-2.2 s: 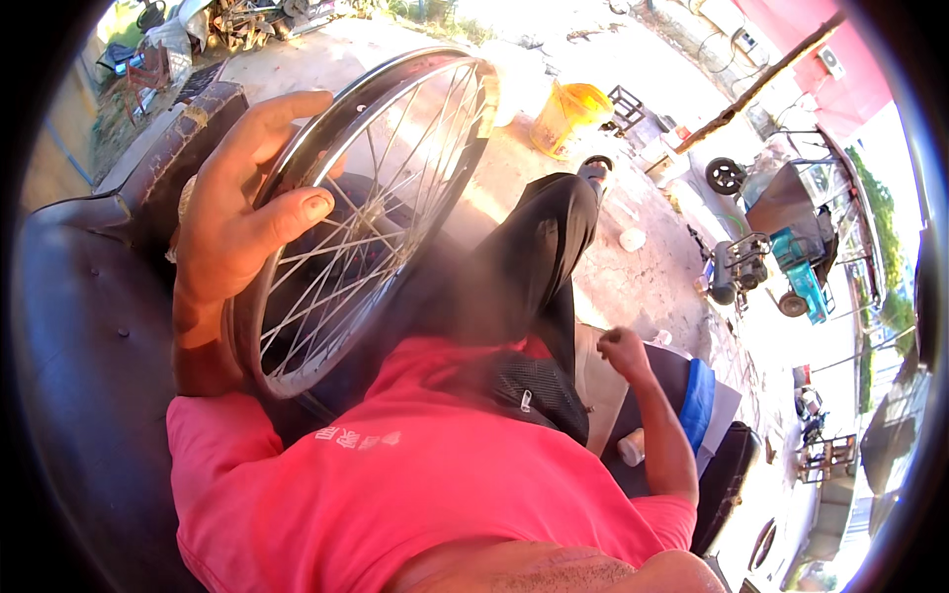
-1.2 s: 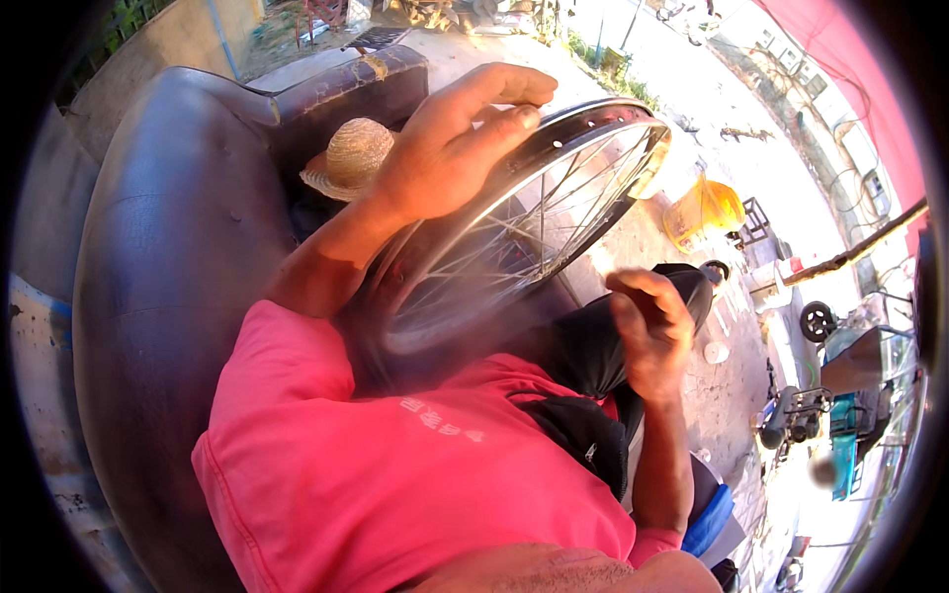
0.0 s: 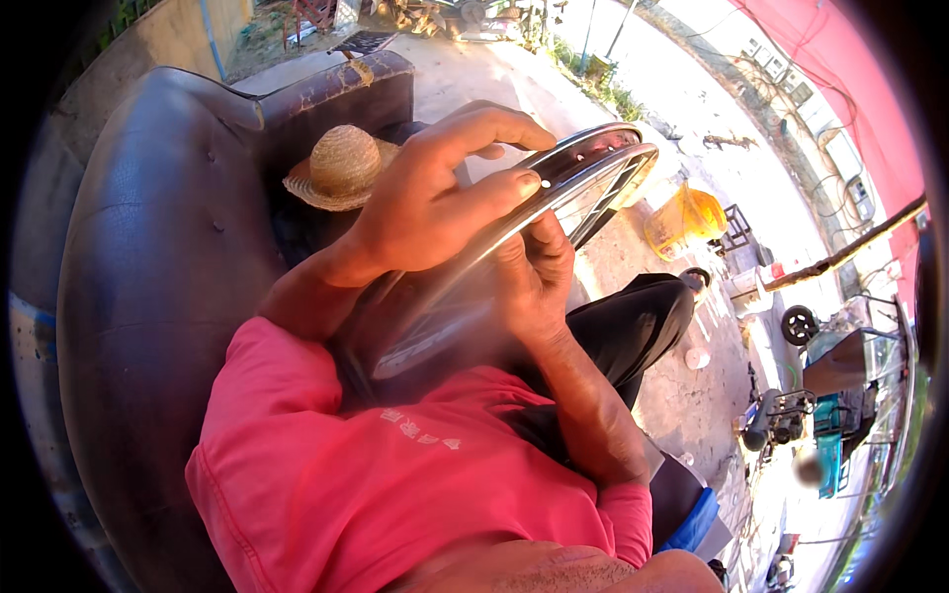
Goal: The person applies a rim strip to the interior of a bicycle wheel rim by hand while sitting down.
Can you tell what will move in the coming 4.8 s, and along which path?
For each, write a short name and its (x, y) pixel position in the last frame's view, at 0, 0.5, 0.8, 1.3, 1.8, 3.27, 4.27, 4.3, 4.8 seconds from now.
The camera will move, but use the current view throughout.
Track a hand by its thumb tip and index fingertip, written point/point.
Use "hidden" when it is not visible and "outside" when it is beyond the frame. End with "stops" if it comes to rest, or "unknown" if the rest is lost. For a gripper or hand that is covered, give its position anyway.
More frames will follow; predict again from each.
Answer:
spoked metal bicycle wheel: (497, 255) (501, 259) (503, 259) (502, 264) (500, 266) (502, 251) (549, 260) stops
left hand: (514, 180)/(544, 143) (524, 199)/(551, 157) (527, 205)/(551, 162) (528, 210)/(557, 171) (525, 222)/(552, 193) (528, 197)/(550, 182) (521, 212)/(540, 194) stops
right hand: (495, 228)/(488, 202) (501, 240)/(498, 204) (499, 247)/(495, 213) (503, 258)/(489, 222) (510, 258)/(499, 218) (496, 244)/(503, 222) (481, 243)/(475, 233) (482, 244)/(476, 233) (488, 243)/(476, 235)

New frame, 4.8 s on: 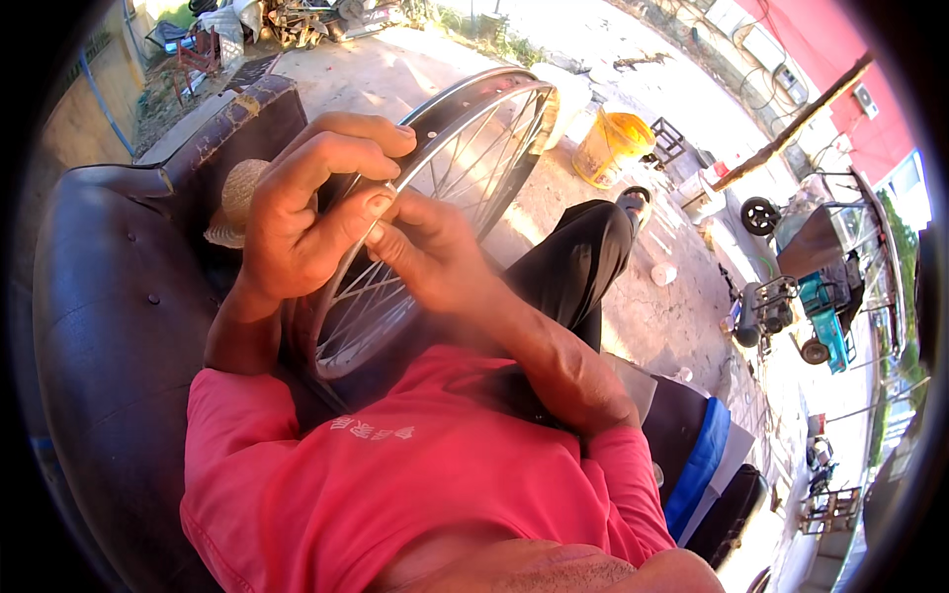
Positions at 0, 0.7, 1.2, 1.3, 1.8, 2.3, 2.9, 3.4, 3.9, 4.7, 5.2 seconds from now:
spoked metal bicycle wheel: (427, 227) (435, 222) (390, 249) (395, 250) (375, 255) (361, 251) (389, 233) (462, 218) (485, 224) (414, 214) (413, 223)
small metal spoke nipple: hidden (365, 213) (380, 226) (386, 223) (380, 223) (477, 209) hidden hidden hidden hidden hidden
left hand: (378, 192)/(386, 168) (356, 216)/(365, 200) (377, 225)/(371, 216) (382, 222)/(373, 216) (383, 236)/(371, 227) (464, 218)/(465, 200) (449, 240)/(471, 202) (391, 200)/(425, 164) (437, 209)/(465, 178) (485, 80)/(492, 77) (504, 117)/(525, 95)
right hand: (364, 231)/(355, 227) (384, 218)/(368, 212) (406, 234)/(393, 213) (410, 236)/(399, 209) (413, 235)/(399, 217) (494, 218)/(453, 211) (490, 183)/(445, 194) (639, 356)/(633, 365) (595, 440)/(595, 441) (584, 305)/(586, 286) (392, 226)/(389, 197)

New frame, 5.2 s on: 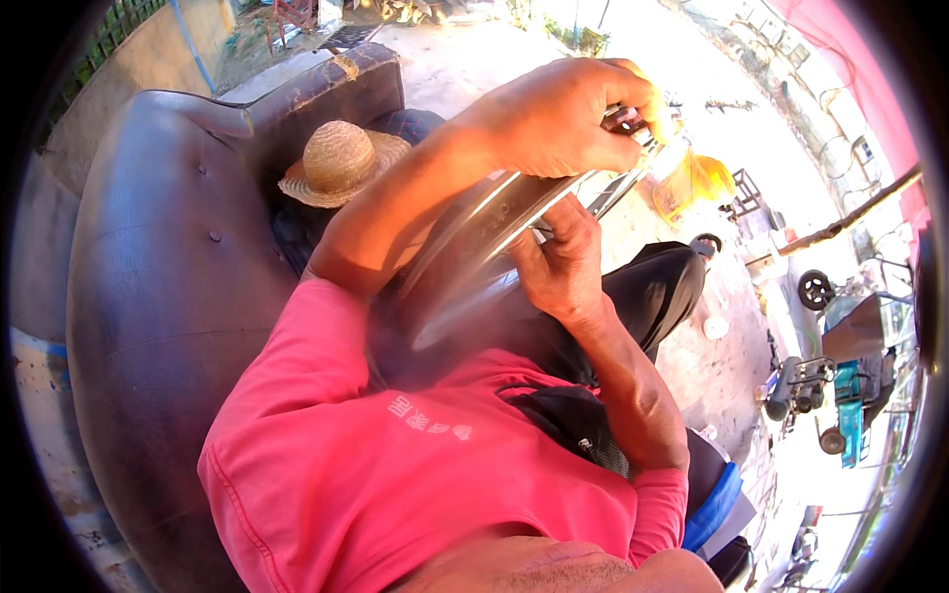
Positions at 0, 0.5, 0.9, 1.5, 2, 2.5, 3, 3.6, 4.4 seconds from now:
spoked metal bicycle wheel: (522, 230) (472, 246) (466, 245) (498, 229) (499, 214) (505, 217) (505, 225) (500, 232) (538, 221)
left hand: (633, 149)/(656, 132) (632, 132)/(637, 125) (630, 126)/(623, 119) (641, 107)/(631, 100) (618, 82)/(618, 79) (624, 78)/(622, 76) (624, 88)/(623, 84) (617, 82)/(622, 76) (603, 71)/(610, 78)
right hand: (499, 227)/(502, 197) (529, 149)/(524, 155) (526, 148)/(524, 152) (563, 112)/(555, 111) (589, 137)/(595, 142) (560, 103)/(558, 95) (576, 112)/(563, 105) (562, 118)/(560, 111) (555, 105)/(550, 110)

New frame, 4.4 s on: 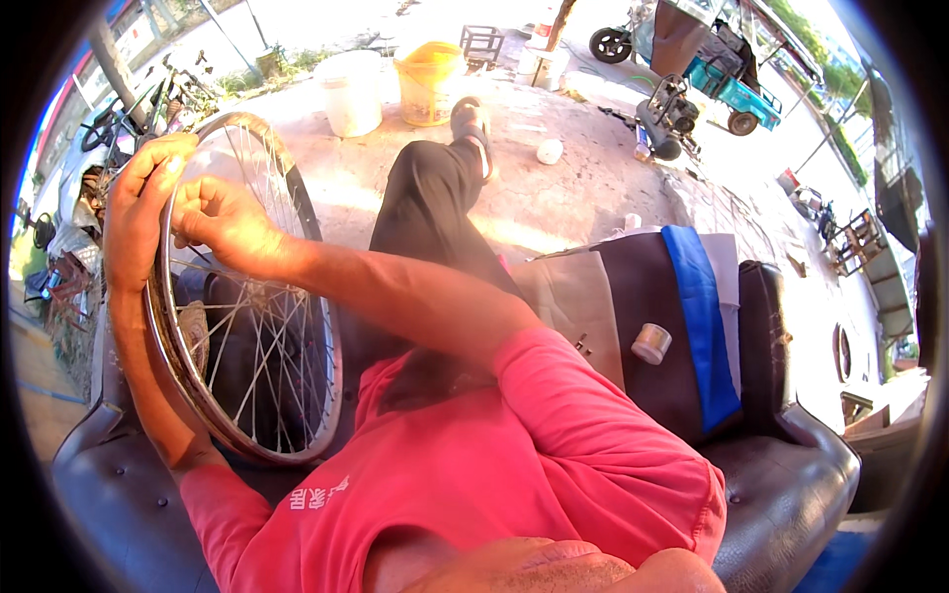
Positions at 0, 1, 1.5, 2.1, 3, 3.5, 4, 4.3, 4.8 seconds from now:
spoked metal bicycle wheel: (249, 289) (234, 312) (245, 315) (243, 330) (235, 348) (225, 351) (222, 343) (221, 336) (225, 333)
left hand: (168, 161)/(185, 150) (183, 157)/(197, 144) (202, 151)/(210, 141) (176, 192)/(179, 188) (159, 243)/(165, 232) (160, 242)/(158, 228) (172, 230)/(159, 227) stops
right hand: (173, 218)/(178, 222) (183, 211)/(179, 221) (208, 190)/(195, 179) (209, 186)/(192, 180) (206, 213)/(192, 211) (209, 287)/(201, 266) (196, 296)/(191, 285) (197, 295)/(194, 287) (196, 284)/(194, 247)

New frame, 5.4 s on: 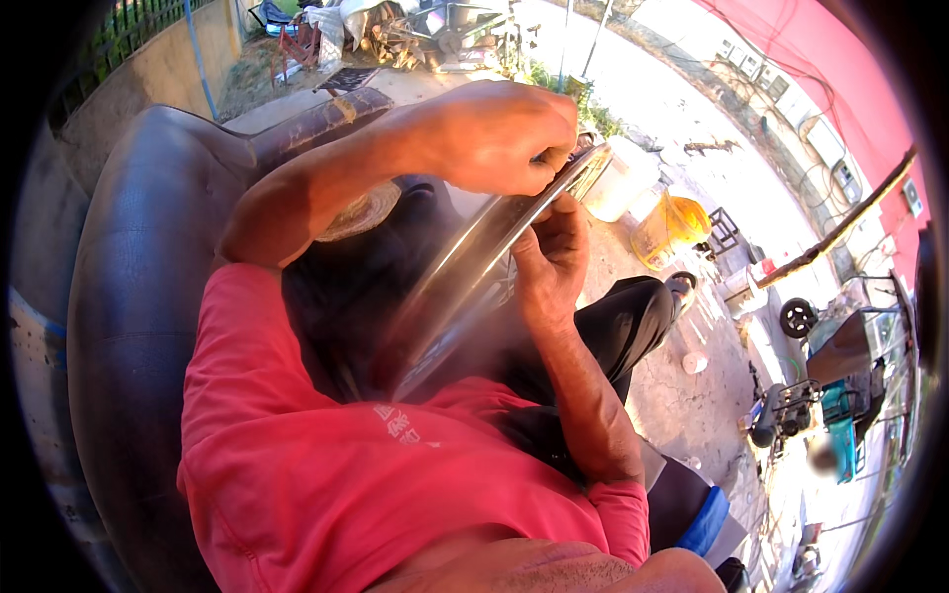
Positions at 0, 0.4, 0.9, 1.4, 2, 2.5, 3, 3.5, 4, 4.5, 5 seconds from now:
spoked metal bicycle wheel: (486, 267) (489, 282) (529, 274) (529, 279) (524, 277) (521, 275) (523, 281) (483, 270) (485, 274) (483, 272) (465, 271)
left hand: (541, 168)/(547, 155) (626, 189)/(635, 174) (597, 161)/(603, 162) (595, 161)/(602, 162) (586, 157)/(596, 159) (582, 155)/(592, 156) (611, 180)/(615, 177) (595, 142)/(607, 136) (522, 187)/(534, 174) (601, 156)/(612, 145) (601, 222)/(615, 219)
right hand: (511, 222)/(532, 189) (541, 210)/(543, 186) (503, 188)/(497, 190) (501, 185)/(497, 186) (490, 181)/(484, 189) (486, 182)/(473, 181) (519, 220)/(501, 202) (531, 203)/(511, 212) (532, 207)/(509, 200) (528, 204)/(509, 191) (632, 207)/(591, 195)

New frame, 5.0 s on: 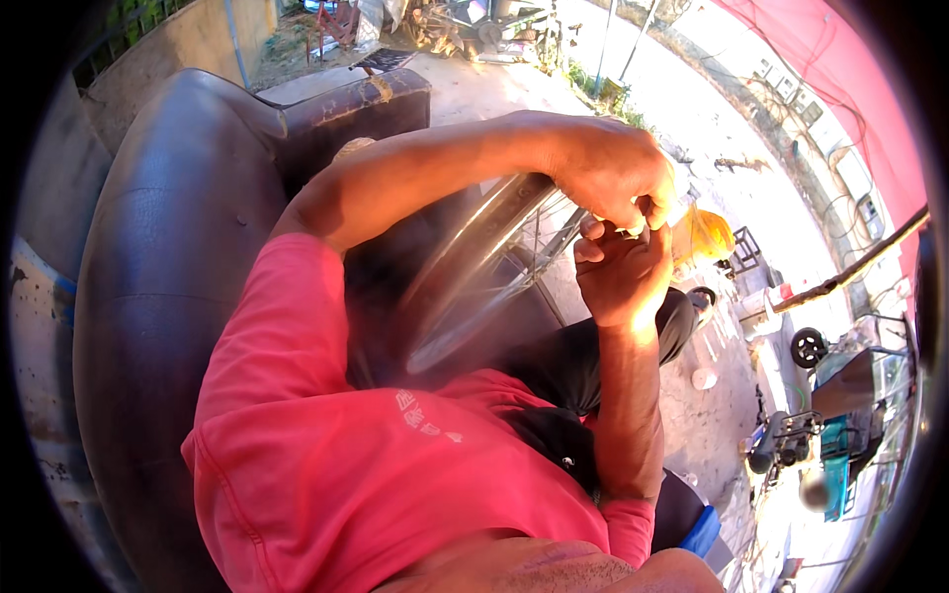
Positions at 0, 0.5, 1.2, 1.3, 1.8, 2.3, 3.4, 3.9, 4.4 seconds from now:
spoked metal bicycle wheel: (497, 259) (507, 256) (503, 261) (506, 261) (505, 256) (534, 243) stops
left hand: (638, 226)/(651, 225) (683, 181)/(694, 165) (684, 213)/(691, 195) (686, 215)/(691, 198) (687, 206)/(698, 190) (701, 185)/(700, 173) (689, 175)/(687, 164) (697, 179)/(695, 169) (696, 178)/(693, 169)
right hand: (667, 215)/(629, 198) (545, 217)/(549, 200) (547, 214)/(550, 201) (545, 214)/(549, 198) (551, 202)/(552, 186) (563, 185)/(566, 170) (558, 180)/(562, 178) (566, 181)/(576, 173) (563, 182)/(570, 177)

